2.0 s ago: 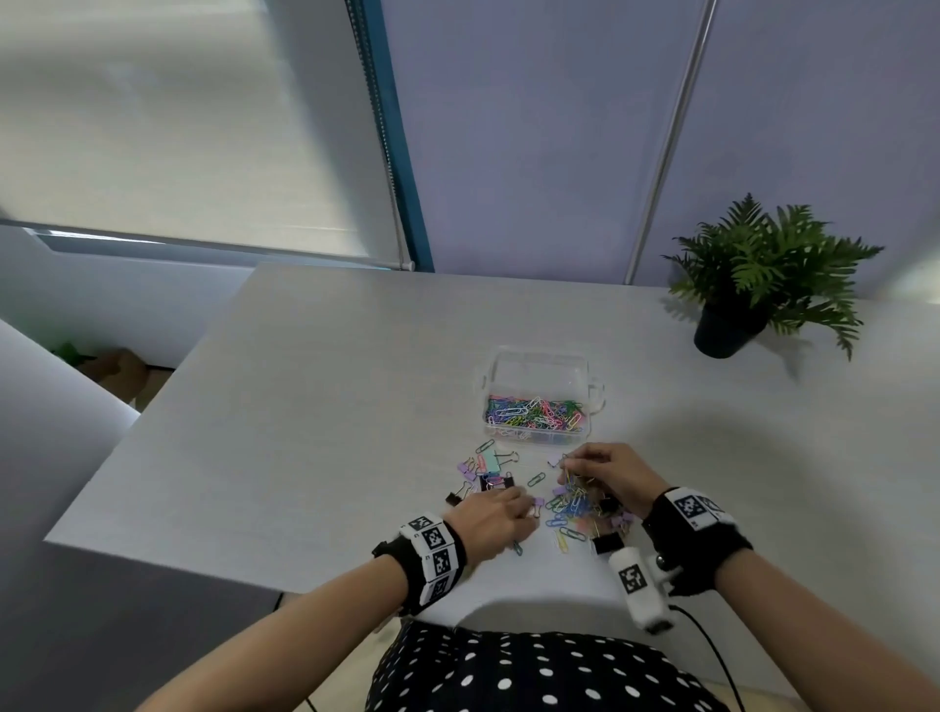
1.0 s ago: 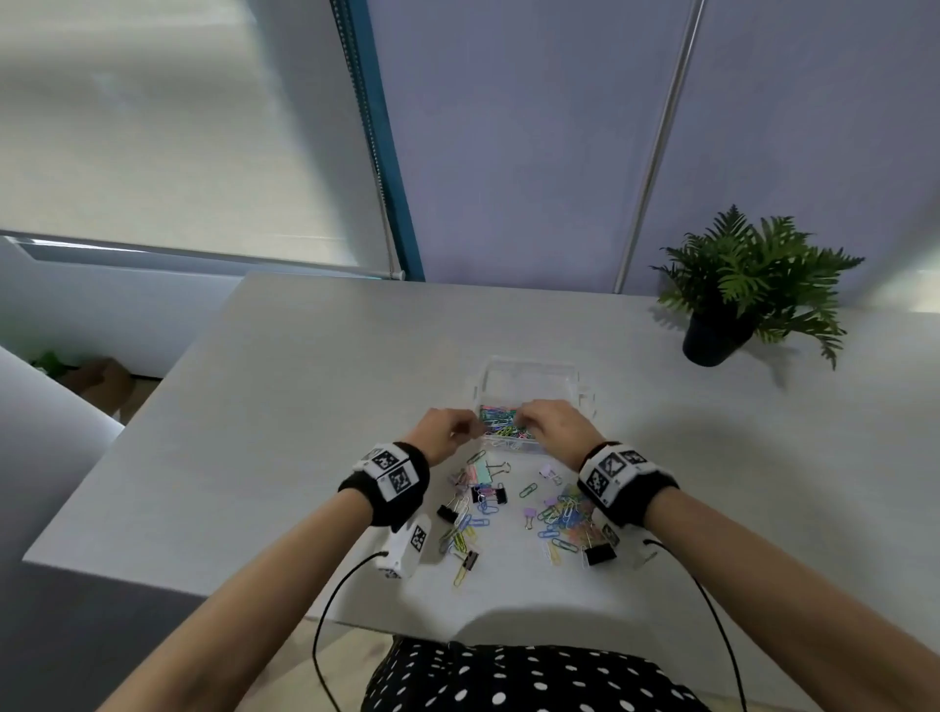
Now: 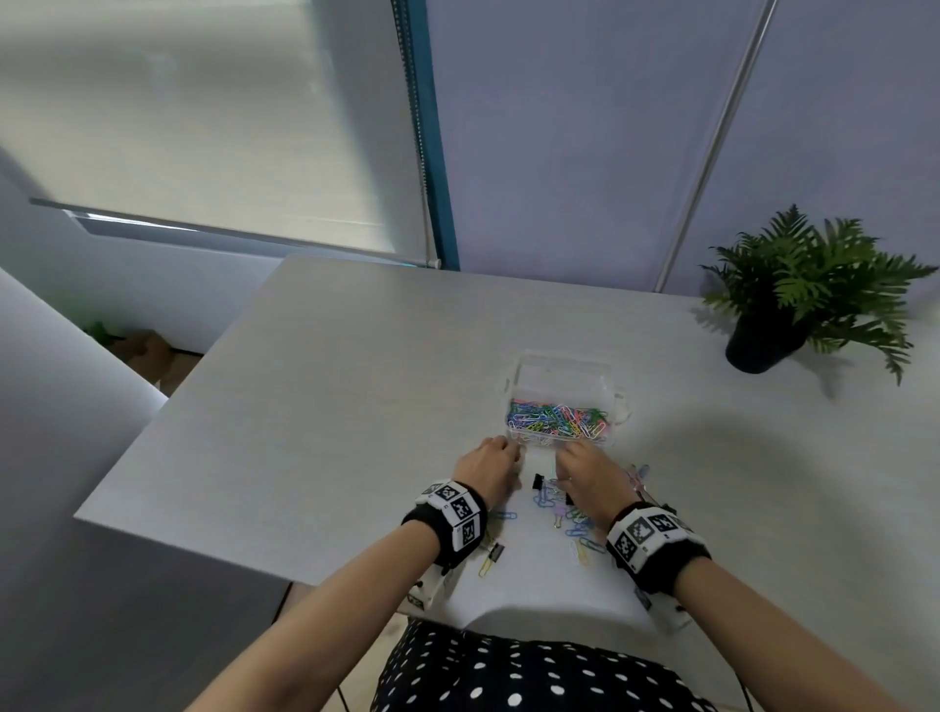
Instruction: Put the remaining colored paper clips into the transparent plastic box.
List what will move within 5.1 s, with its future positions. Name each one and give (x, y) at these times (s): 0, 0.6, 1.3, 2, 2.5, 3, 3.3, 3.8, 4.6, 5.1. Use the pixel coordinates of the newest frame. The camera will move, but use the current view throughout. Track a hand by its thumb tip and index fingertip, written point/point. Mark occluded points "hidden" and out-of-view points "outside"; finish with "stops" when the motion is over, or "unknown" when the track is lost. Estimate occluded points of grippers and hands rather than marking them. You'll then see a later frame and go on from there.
small black binder clip: (478, 503) (478, 503) (478, 503) (478, 503) (478, 503) (478, 503) (478, 503) (478, 503) (478, 503) (457, 492)
left hand: (516, 474)/(511, 454) (502, 477)/(509, 477) (518, 500)/(520, 492) (525, 413)/(539, 406) (489, 519)/(473, 485) (495, 493)/(484, 470) (489, 491)/(487, 484) (497, 453)/(503, 457) (473, 420)/(496, 418) (456, 504)/(449, 494)
right hand: (556, 481)/(560, 474) (560, 522)/(551, 513) (572, 437)/(573, 437) (581, 416)/(567, 411) (494, 472)/(494, 450) (509, 461)/(507, 452) (513, 463)/(506, 462) (550, 447)/(552, 440) (560, 445)/(538, 446) (493, 524)/(494, 503)

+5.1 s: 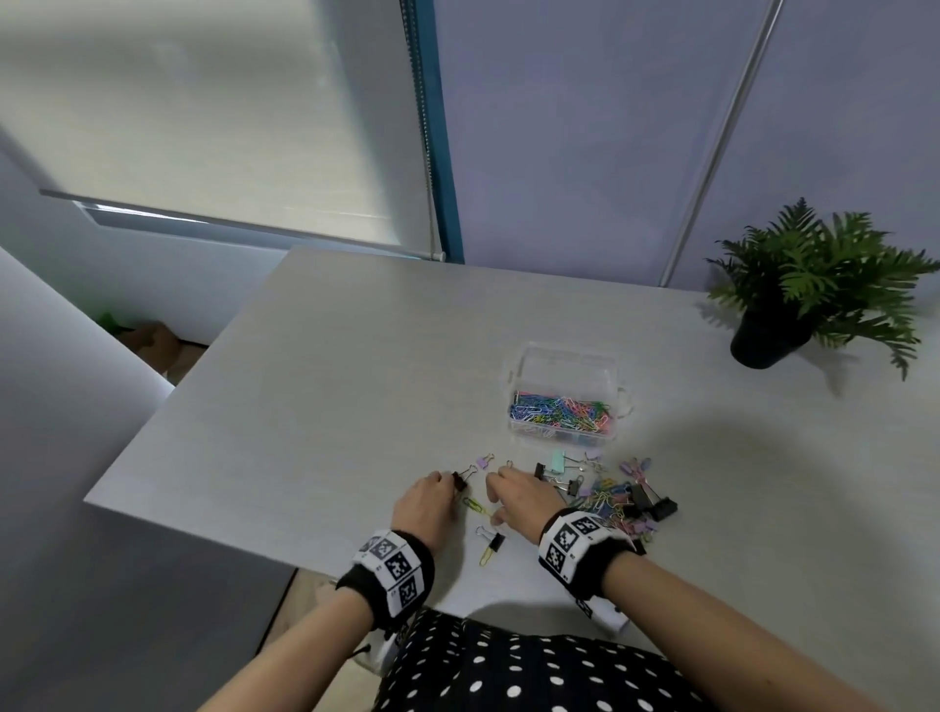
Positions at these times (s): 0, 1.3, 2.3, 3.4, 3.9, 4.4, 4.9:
left hand: (457, 494)/(451, 484) (438, 489)/(450, 466) (439, 493)/(447, 499) (475, 526)/(478, 526) (533, 398)/(541, 386) (569, 498)/(571, 490) (555, 487)/(565, 472)
right hand: (494, 514)/(495, 494) (517, 500)/(512, 500) (478, 493)/(471, 478) (582, 430)/(583, 422) (575, 410)/(572, 404) (605, 492)/(591, 484) (599, 495)/(595, 492)

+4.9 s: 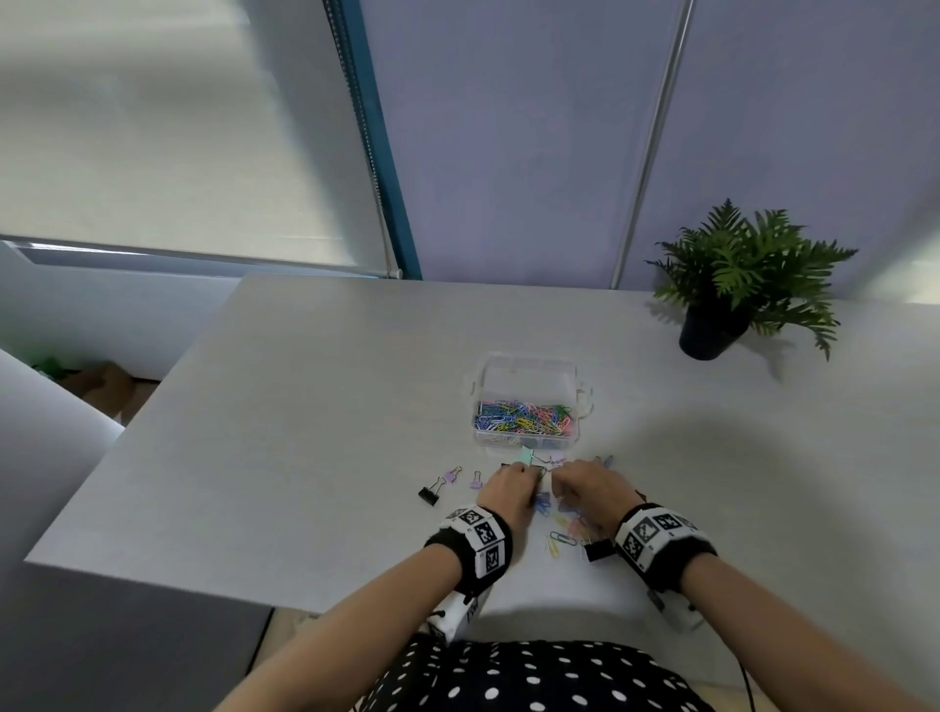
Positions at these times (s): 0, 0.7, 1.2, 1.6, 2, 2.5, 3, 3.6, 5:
left hand: (523, 494)/(532, 478) (489, 410)/(501, 407) (501, 451)/(510, 456) (515, 483)/(515, 474) (507, 500)/(508, 491) (492, 490)/(508, 494) (496, 400)/(498, 399) (515, 463)/(524, 447) (522, 466)/(511, 457)
right hand: (566, 497)/(561, 494) (550, 420)/(552, 415) (541, 455)/(537, 460) (534, 502)/(530, 493) (543, 517)/(547, 513) (568, 542)/(561, 535) (547, 424)/(548, 423) (553, 472)/(544, 471) (556, 480)/(558, 477)

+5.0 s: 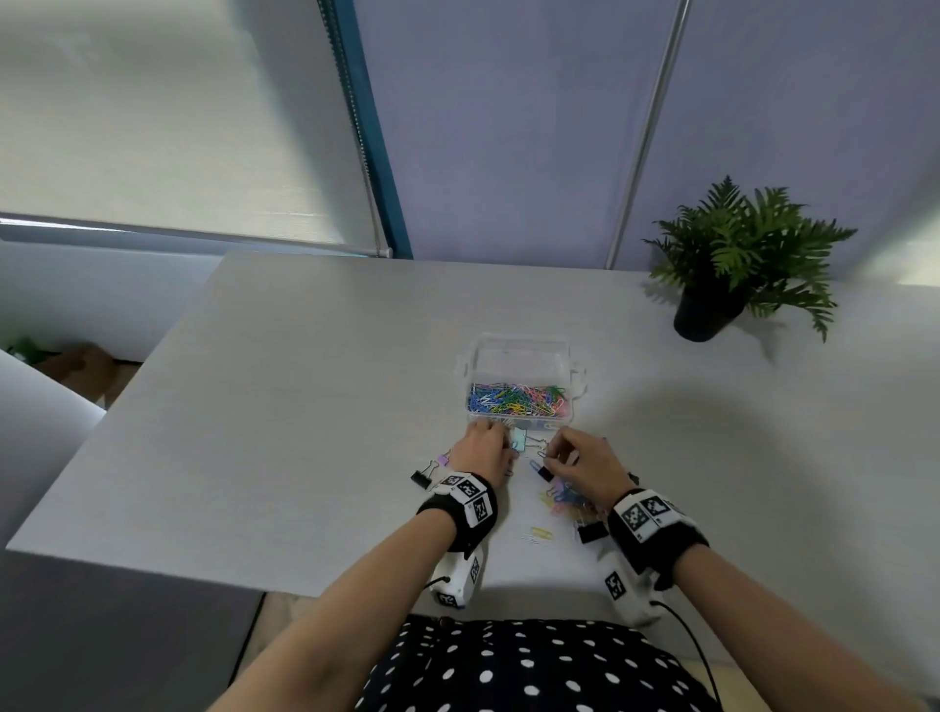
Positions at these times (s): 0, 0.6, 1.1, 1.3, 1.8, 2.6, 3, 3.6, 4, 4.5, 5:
left hand: (515, 448)/(504, 440) (495, 453)/(502, 447) (512, 462)/(511, 452) (501, 475)/(511, 453) (533, 490)/(542, 480) (525, 492)/(538, 486) (525, 497)/(536, 483) (525, 493)/(532, 486) (535, 488)/(543, 477) (539, 499)/(547, 480) (498, 406)/(495, 401)
right hand: (550, 463)/(552, 460) (526, 466)/(530, 460) (540, 431)/(547, 431) (549, 451)/(546, 453) (555, 510)/(559, 498) (552, 519)/(552, 517) (540, 525)/(533, 517) (562, 481)/(565, 481) (538, 388)/(543, 386) (555, 387)/(535, 392) (588, 484)/(568, 453)

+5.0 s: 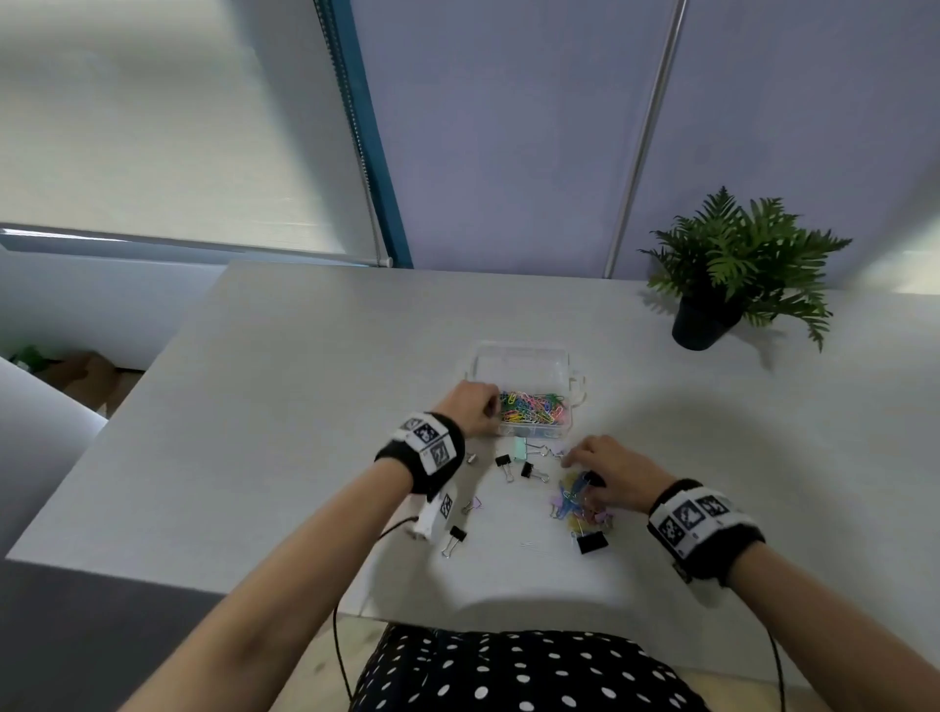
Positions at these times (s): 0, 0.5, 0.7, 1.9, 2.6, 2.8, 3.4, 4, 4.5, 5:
large black binder clip: (590, 542) (545, 526) (557, 530) (557, 530) (557, 530) (557, 530) (557, 530) (557, 530) (557, 530) (545, 536)
bunch of colored paper clips: (577, 504) (527, 488) (523, 490) (523, 490) (523, 490) (523, 490) (523, 490) (473, 508) (474, 502) (474, 496)
left hand: (497, 415)/(494, 410) (486, 389)/(499, 387) (521, 433)/(538, 431) (533, 477)/(539, 473) (474, 448)/(472, 468) (466, 430)/(467, 446) (455, 394)/(473, 388) (481, 482)/(477, 471) (491, 493)/(497, 482) (499, 498)/(499, 492)
right hand: (587, 494)/(567, 463) (543, 508)/(541, 489) (576, 494)/(573, 484) (570, 484)/(567, 478) (508, 500)/(519, 479) (514, 514)/(513, 490) (536, 490)/(533, 486) (537, 437)/(529, 435) (574, 545)/(572, 532) (556, 538)/(545, 516)

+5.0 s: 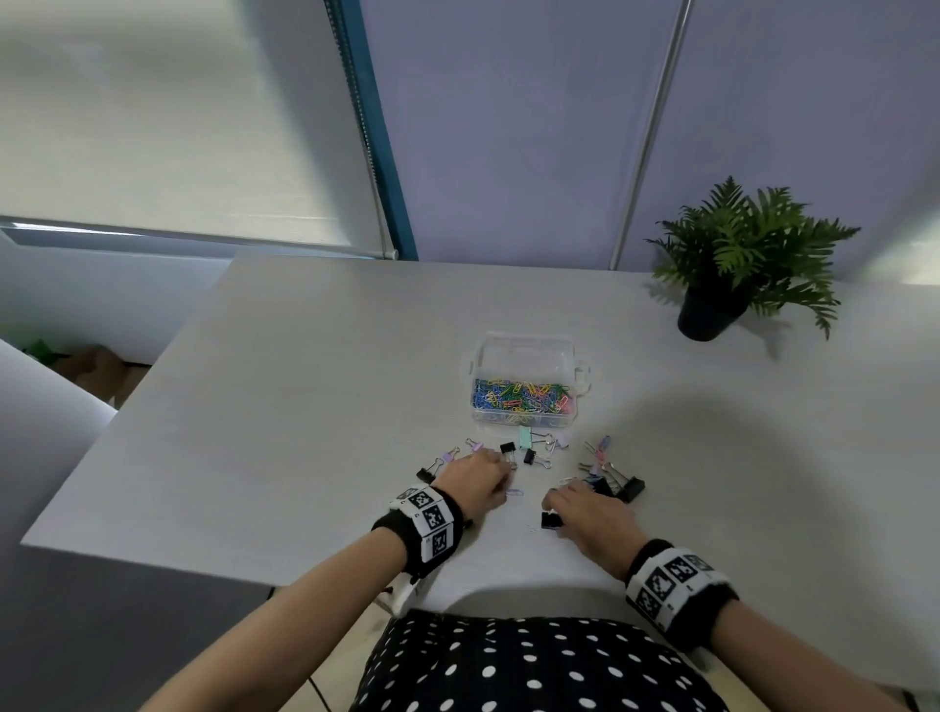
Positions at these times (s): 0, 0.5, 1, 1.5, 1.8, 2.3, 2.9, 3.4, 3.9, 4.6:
large black binder clip: (551, 520) (558, 488) hidden hidden hidden (572, 466) stops
bunch of colored paper clips: (489, 460) (488, 449) (492, 433) (499, 399) hidden hidden hidden hidden hidden hidden
left hand: (505, 485)/(505, 479) (493, 461)/(491, 458) (493, 445)/(497, 438) (485, 401)/(503, 394) (503, 387)/(521, 384) (534, 518)/(534, 506) (564, 452)/(576, 446) (548, 461)/(553, 452) (558, 463)/(561, 451) (535, 423)/(534, 423)
right hand: (561, 524)/(550, 504) (587, 526)/(580, 509) (530, 468)/(526, 463) (539, 485)/(524, 479) (550, 498)/(537, 497) (561, 509)/(547, 505) (567, 538)/(565, 535) (596, 430)/(593, 421) (566, 399)/(554, 400) (594, 448)/(591, 433)

